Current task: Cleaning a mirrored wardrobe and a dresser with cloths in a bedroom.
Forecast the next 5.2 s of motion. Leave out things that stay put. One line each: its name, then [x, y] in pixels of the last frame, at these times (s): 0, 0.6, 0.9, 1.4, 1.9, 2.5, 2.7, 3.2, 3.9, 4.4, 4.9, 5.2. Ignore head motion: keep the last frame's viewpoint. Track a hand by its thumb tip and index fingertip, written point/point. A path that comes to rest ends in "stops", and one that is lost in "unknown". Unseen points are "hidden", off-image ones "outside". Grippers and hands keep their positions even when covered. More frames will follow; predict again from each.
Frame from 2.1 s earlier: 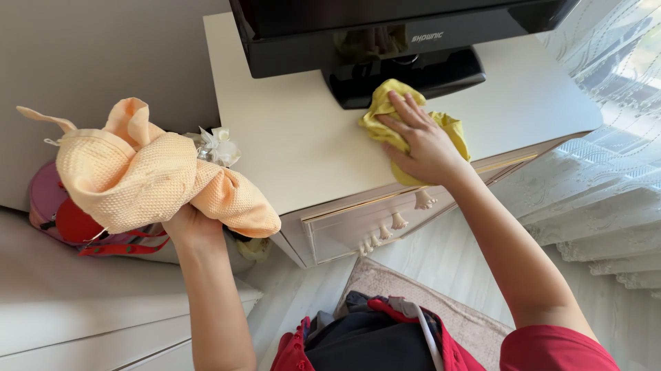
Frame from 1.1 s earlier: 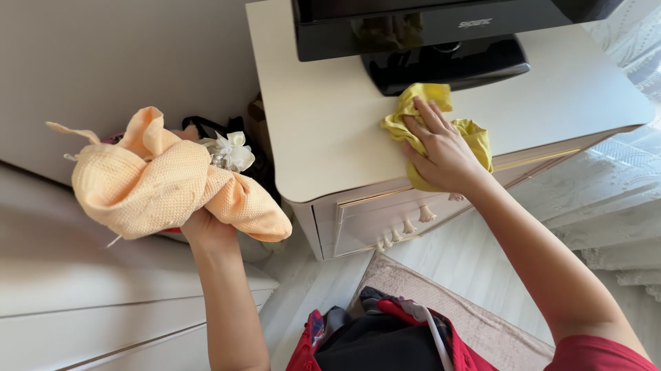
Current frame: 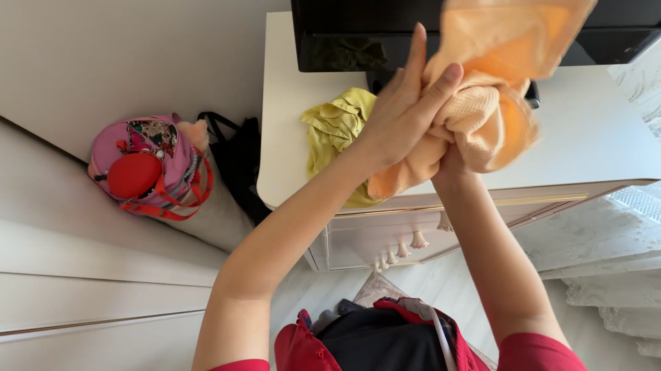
yellow cloth: [339, 136] [375, 143] [383, 139] [375, 102] [399, 9] [375, 7] [360, 14] [280, 76] [565, 302] outside outside outside
peach cloth: [480, 103] [492, 133] [481, 150] [478, 150] [497, 144] [502, 163] [506, 183] [518, 228] outside outside outside outside
small glass bottle with white bow: [346, 134] [427, 137] [415, 149] [428, 125] [451, 120] [448, 135] [449, 152] [454, 201] outside outside [653, 287] hidden
left hand: [446, 74]/[414, 28] [394, 176]/[408, 154] [388, 170]/[406, 161] [389, 106]/[407, 96] [415, 65]/[436, 43] [396, 27]/[395, 17] [378, 32]/[372, 27] [273, 42]/[288, 43] [556, 263]/[580, 258] outside outside outside
right hand: [405, 152]/[407, 110] [496, 130]/[472, 115] [490, 144]/[472, 129] [502, 149]/[488, 125] [530, 147]/[505, 119] [526, 163]/[518, 140] [529, 187]/[517, 160] [547, 233]/[506, 192] outside outside outside outside

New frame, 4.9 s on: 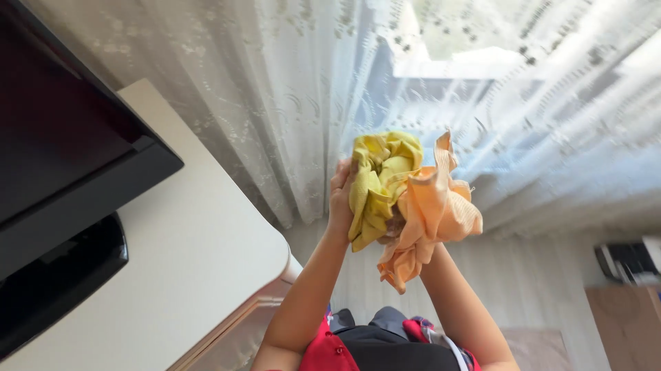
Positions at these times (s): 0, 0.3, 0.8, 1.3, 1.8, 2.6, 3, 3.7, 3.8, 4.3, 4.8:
yellow cloth: [382, 181] [362, 140] [305, 66] [286, 35] [170, 62] [35, 178] [33, 184] [37, 193] [47, 194] [105, 183] [168, 156]
peach cloth: [432, 211] [408, 153] [358, 68] [286, 79] [205, 120] [147, 183] [181, 187] [179, 183] [185, 178] [211, 151] [217, 145]
small glass bottle with white bow: [393, 227] hidden hidden hidden hidden [101, 202] [143, 206] [136, 205] [146, 201] [179, 173] [188, 165]
left hand: [348, 167]/[364, 157] [343, 134]/[342, 123] [386, 80]/[321, 81] [305, 83]/[273, 91] [229, 121]/[200, 130] [139, 191]/[127, 183] [178, 204]/[166, 189] [184, 204]/[158, 181] [197, 199]/[167, 177] [212, 163]/[193, 150] [224, 150]/[200, 145]
right hand: [489, 231]/[471, 195] [433, 168]/[415, 144] [370, 105]/[347, 94] [313, 61]/[282, 50] [168, 87]/[189, 81] [1, 170]/outside [8, 185]/outside [15, 210]/[14, 206] [29, 213]/[18, 216] [103, 191]/[89, 195] [168, 158]/[158, 163]

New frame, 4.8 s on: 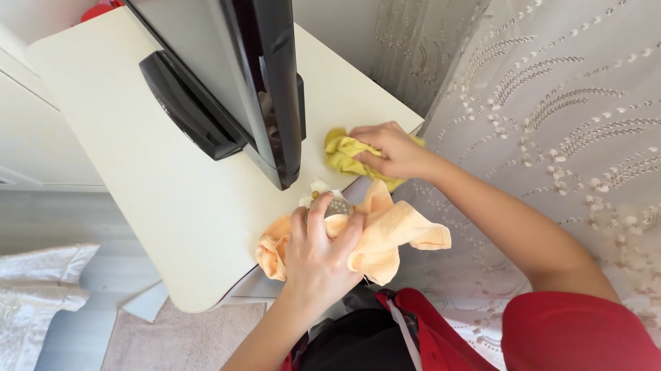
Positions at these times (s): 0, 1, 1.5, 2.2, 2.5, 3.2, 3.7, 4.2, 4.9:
yellow cloth: [362, 155] [337, 97] [277, 125] [320, 100] [379, 87] [462, 125] [493, 150] [501, 131] [412, 104]
peach cloth: [372, 235] [377, 250] [368, 216] [428, 209] [470, 249] [277, 187] [292, 96] [261, 86] [252, 77]
small glass bottle with white bow: [328, 204] [326, 222] [309, 200] hidden hidden hidden hidden hidden hidden
left hand: [371, 242]/[361, 215] [364, 260]/[358, 230] [347, 240]/[345, 198] [407, 238]/[386, 198] [441, 283]/[413, 222] [297, 204]/[276, 169] [299, 112]/[293, 82] [249, 97]/[266, 76] [240, 86]/[261, 72]
right hand: [357, 156]/[349, 147] [310, 47]/[300, 39] [226, 127]/[215, 111] [277, 144]/[261, 131] [320, 128]/[301, 108] [455, 132]/[440, 127] [493, 126]/[478, 122] [464, 108]/[514, 117] [386, 72]/[409, 75]

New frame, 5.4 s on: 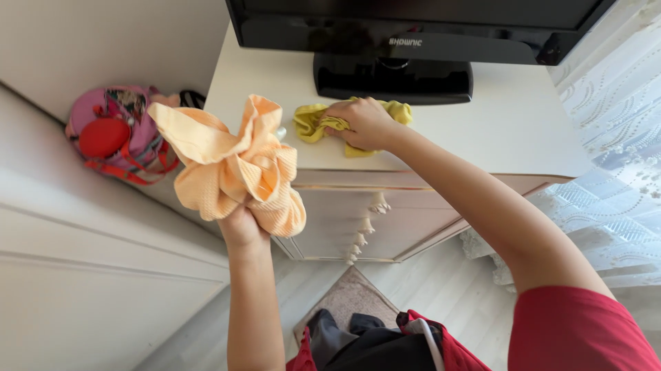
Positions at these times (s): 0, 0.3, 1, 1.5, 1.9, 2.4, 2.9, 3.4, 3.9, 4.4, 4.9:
yellow cloth: [346, 124] [358, 126] [366, 146] [383, 159] [218, 151] [531, 212] [290, 363] outside outside outside outside
peach cloth: [238, 167] [230, 208] [231, 209] [225, 220] [184, 275] [273, 236] outside outside outside outside outside
small glass bottle with white bow: [280, 134] [263, 174] [261, 169] [249, 186] [220, 241] [318, 211] outside outside outside outside outside
left hand: [241, 177]/[230, 151] [234, 207]/[216, 186] [242, 213]/[220, 194] [234, 229]/[214, 211] [189, 273]/[176, 249] [273, 247]/[266, 215] outside outside outside outside outside
right hand: [327, 132]/[326, 119] [326, 131]/[331, 116] [342, 142]/[333, 126] [366, 140]/[358, 127] [203, 158]/[198, 147] [475, 174]/[464, 169] [277, 249]/[259, 268] outside outside outside outside

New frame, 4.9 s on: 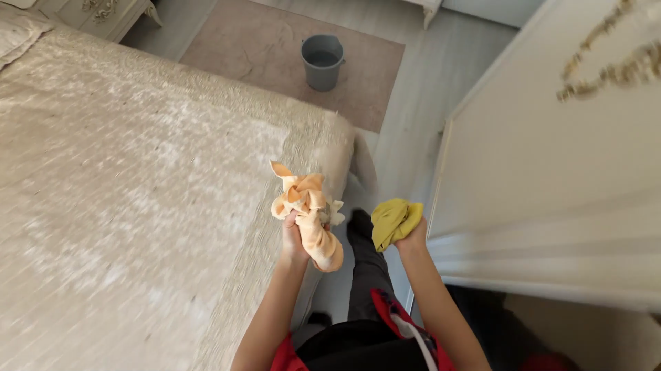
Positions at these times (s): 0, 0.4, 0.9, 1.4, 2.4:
yellow cloth: [395, 222] [363, 206] [350, 91] [280, 99] hidden
peach cloth: [306, 212] [311, 210] [310, 200] [245, 229] outside
small glass bottle with white bow: [330, 213] [336, 210] [335, 200] [311, 250] outside
left hand: [295, 210]/[310, 199] [307, 206]/[315, 198] [308, 198]/[311, 190] [213, 277]/[224, 241] outside
right hand: [410, 207]/[400, 200] [373, 190]/[365, 190] [370, 142]/[361, 145] [262, 228]/[253, 212] [151, 369]/outside

